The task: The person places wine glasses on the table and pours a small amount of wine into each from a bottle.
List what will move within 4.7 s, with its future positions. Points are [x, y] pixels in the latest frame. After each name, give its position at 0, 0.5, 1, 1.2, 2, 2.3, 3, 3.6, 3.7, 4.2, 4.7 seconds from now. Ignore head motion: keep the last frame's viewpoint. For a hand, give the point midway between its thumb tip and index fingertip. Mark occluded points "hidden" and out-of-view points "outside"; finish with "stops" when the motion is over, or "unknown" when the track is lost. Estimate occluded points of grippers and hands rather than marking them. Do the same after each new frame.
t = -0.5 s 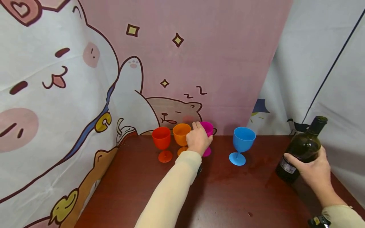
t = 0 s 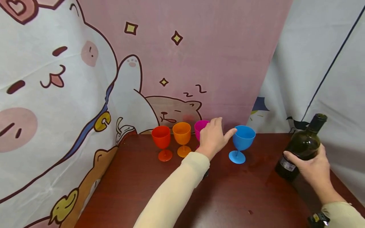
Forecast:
blue plastic wine glass: [242, 143] [242, 143] [244, 141] [240, 144] [214, 158] stops
dark green wine bottle: [301, 148] [302, 147] [301, 148] [301, 147] [301, 147] [301, 147] [291, 144] [278, 135] [277, 135] [274, 134] [275, 132]
left hand: [232, 125] [250, 133] [250, 131] [246, 135] [220, 149] stops
right hand: [306, 147] [306, 147] [306, 147] [305, 147] [306, 146] [305, 147] [294, 142] [276, 135] [273, 136] [265, 136] [265, 133]

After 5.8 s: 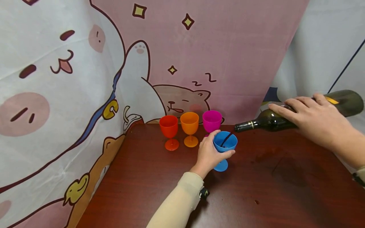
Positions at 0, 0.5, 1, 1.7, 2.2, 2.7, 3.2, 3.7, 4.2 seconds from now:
dark green wine bottle: [301, 115] [280, 132] [274, 134] [327, 135] [324, 140] stops
right hand: [287, 113] [272, 132] [275, 133] [336, 130] [328, 137] [331, 142] stops

